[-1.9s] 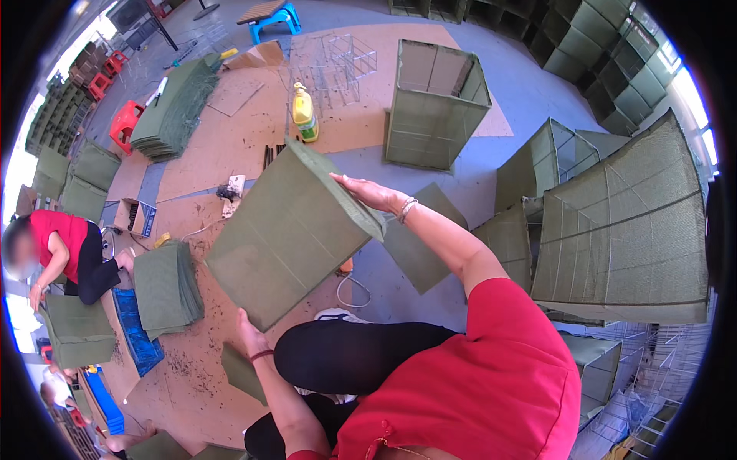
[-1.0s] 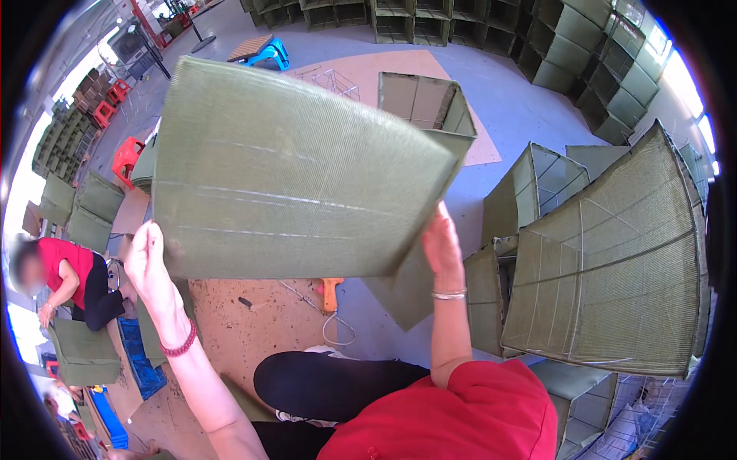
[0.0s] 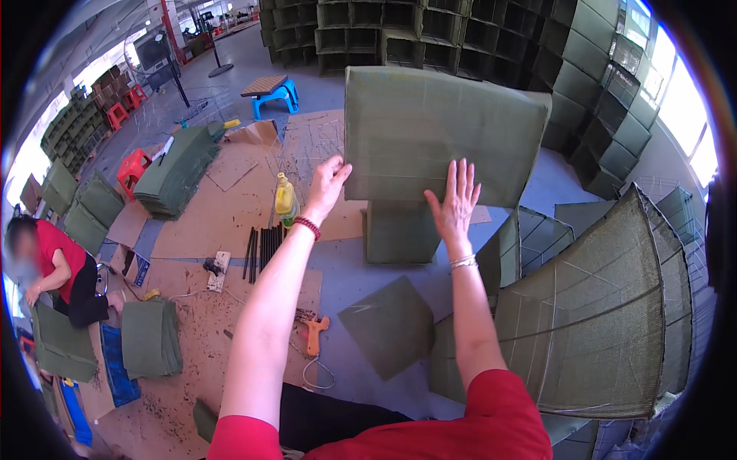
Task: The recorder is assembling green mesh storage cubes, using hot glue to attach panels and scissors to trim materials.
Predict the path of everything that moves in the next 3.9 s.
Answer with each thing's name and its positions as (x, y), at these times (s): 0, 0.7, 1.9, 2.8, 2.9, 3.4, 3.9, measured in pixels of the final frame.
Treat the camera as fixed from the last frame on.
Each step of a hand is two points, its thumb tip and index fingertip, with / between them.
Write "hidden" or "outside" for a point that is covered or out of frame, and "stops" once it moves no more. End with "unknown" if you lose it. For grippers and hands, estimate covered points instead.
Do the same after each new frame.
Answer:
green mesh storage cube: (443, 138) (417, 144) (434, 138) stops
green mesh storage cube: (587, 320) (587, 320) (587, 320) (593, 313) (594, 313) (198, 314) (190, 366)
left hand: (348, 169)/(344, 174) (344, 202)/(345, 195) (201, 396)/(202, 392) (222, 390)/(221, 391) (224, 387)/(223, 384) (181, 385)/(214, 362) (157, 420)/(171, 406)
right hand: (429, 191)/(456, 163) (421, 219)/(429, 189) (390, 354)/(401, 350) (659, 258)/(664, 272) (679, 219)/(684, 233) (114, 441)/(108, 437) (174, 382)/(175, 374)

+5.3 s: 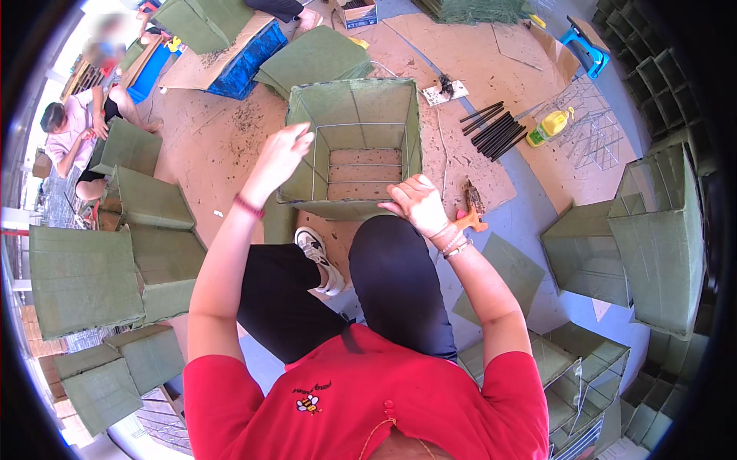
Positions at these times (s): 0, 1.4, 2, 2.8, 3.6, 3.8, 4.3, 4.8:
square green mesh panel: (502, 279) (502, 279) (502, 279) (502, 279) (492, 285) (488, 283) (500, 268) (564, 372)
left hand: (310, 138)/(303, 128) (359, 165)/(358, 178) (335, 105)/(331, 101) (328, 91)/(328, 90) (331, 104)/(333, 101) (335, 104)/(336, 101) (339, 107)/(340, 103) (356, 100)/(358, 97)
right hand: (385, 207)/(397, 197) (381, 208)/(391, 192) (381, 210)/(394, 197) (452, 308)/(450, 308) (509, 313)/(526, 312) (515, 319)/(522, 316) (517, 291)/(520, 290) (561, 432)/(566, 434)

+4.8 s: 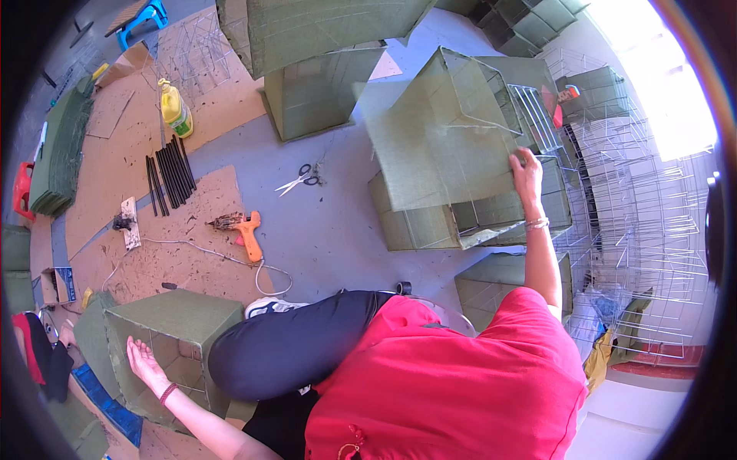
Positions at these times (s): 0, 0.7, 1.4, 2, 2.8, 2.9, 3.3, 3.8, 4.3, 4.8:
square green mesh panel: (438, 140) (458, 121) hidden hidden hidden hidden hidden hidden hidden hidden
black-handled scissors: (299, 179) (299, 179) (304, 199) (307, 204) (315, 204) (310, 211) (315, 216) (238, 227) (173, 304) (149, 317)
left hand: (131, 344)/(129, 337) (127, 355)/(128, 347) (136, 356)/(138, 349) (145, 346)/(143, 338) (151, 338)/(152, 333) (148, 348)/(150, 343) (143, 345)/(144, 339) (137, 347)/(135, 342) (124, 353)/(128, 343) (131, 336)/(134, 332)
right hand: (511, 157)/(517, 148) (326, 188)/(326, 182) (318, 197)/(312, 189) (298, 221)/(293, 213) (316, 192)/(313, 190) (314, 192)/(311, 192) (328, 212)/(320, 203) (239, 236)/(232, 220) (189, 316)/(177, 303) (167, 321)/(158, 309)

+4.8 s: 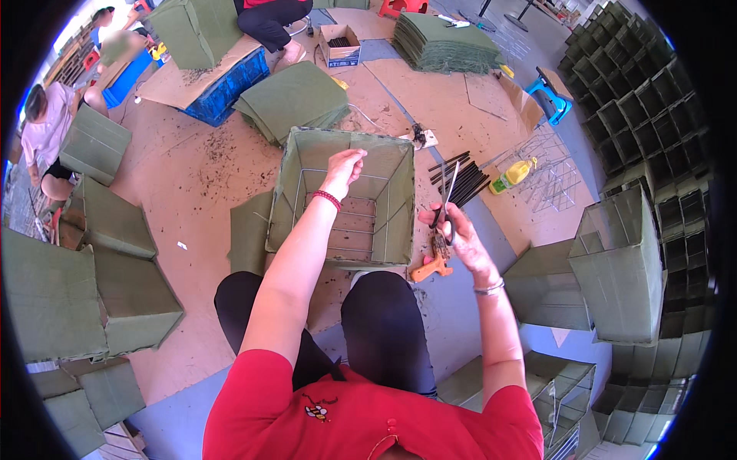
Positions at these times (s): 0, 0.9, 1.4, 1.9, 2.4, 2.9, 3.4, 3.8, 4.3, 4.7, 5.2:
black-handled scissors: (444, 205) (424, 157) (429, 149) (423, 177) (440, 197) (431, 205) (426, 200) (427, 206) (437, 221) (410, 234) (419, 236)
left hand: (362, 151)/(366, 155) (364, 170)/(362, 174) (352, 183)/(352, 186) (340, 186)/(340, 188) (374, 180)/(369, 165) (386, 212)/(382, 206) (388, 191)/(384, 148) (391, 183)/(392, 174) (365, 193)/(367, 201) (364, 211)/(366, 217) (341, 202)/(341, 207)
right hand: (441, 223)/(435, 207) (417, 159)/(440, 177) (414, 150)/(442, 167) (424, 157)/(423, 195) (416, 216)/(426, 200) (409, 223)/(419, 208) (409, 225)/(417, 205) (410, 228)/(418, 208) (426, 223)/(433, 210) (423, 219)/(401, 254) (425, 218)/(413, 256)

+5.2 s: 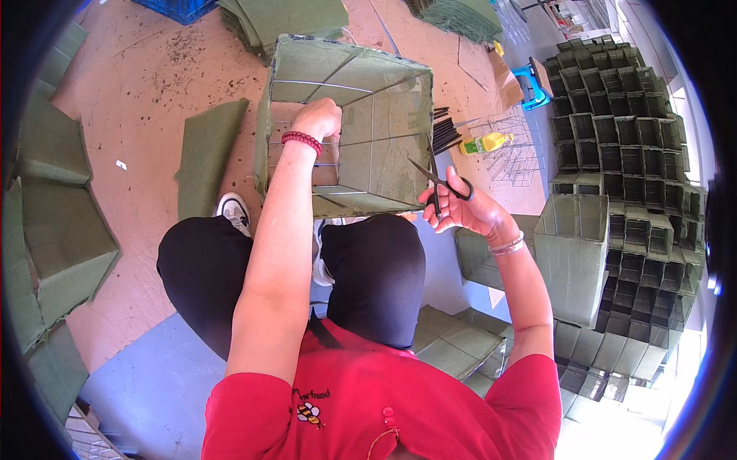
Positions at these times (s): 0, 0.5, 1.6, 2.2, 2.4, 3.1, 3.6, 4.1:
black-handled scissors: (439, 183) (463, 171) (439, 171) (442, 170) (436, 166) (437, 154) stops
left hand: (337, 127)/(334, 132) (302, 105)/(301, 108) unknown
right hand: (452, 167)/(424, 201) (441, 185)/(446, 175) (413, 182)/(422, 168) (413, 177)/(422, 164) (407, 175)/(416, 161) (411, 162)/(416, 151) (411, 166)/(415, 155) (411, 169)/(415, 157)

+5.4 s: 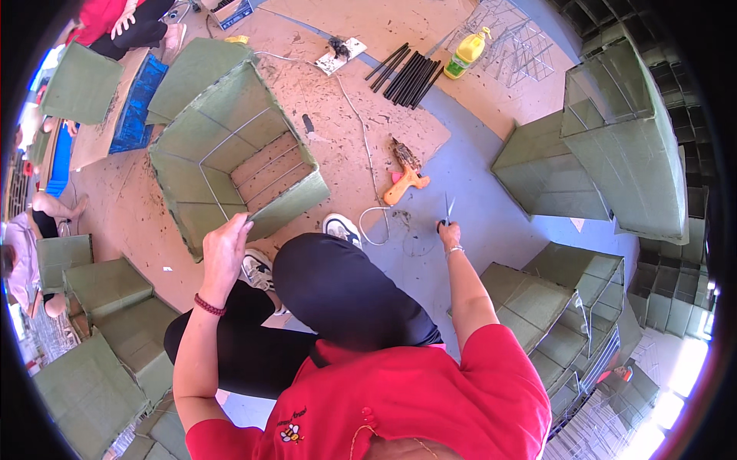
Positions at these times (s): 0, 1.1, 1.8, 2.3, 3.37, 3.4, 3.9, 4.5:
green mesh storage cube: (236, 159) (227, 156) (270, 131) (283, 120) (221, 166) (210, 174) (233, 167) (231, 178)
left hand: (249, 227)/(248, 221) (253, 216)/(246, 213) (230, 176)/(210, 160) (249, 175)/(230, 179) (272, 137)/(268, 145) (279, 137)/(276, 144) (248, 206)/(240, 208) (256, 81)/(244, 99)
right hand: (434, 221)/(449, 223) (350, 189)/(354, 179) (341, 160)/(336, 132) (360, 85)/(360, 79) (323, 147)/(320, 153) unknown

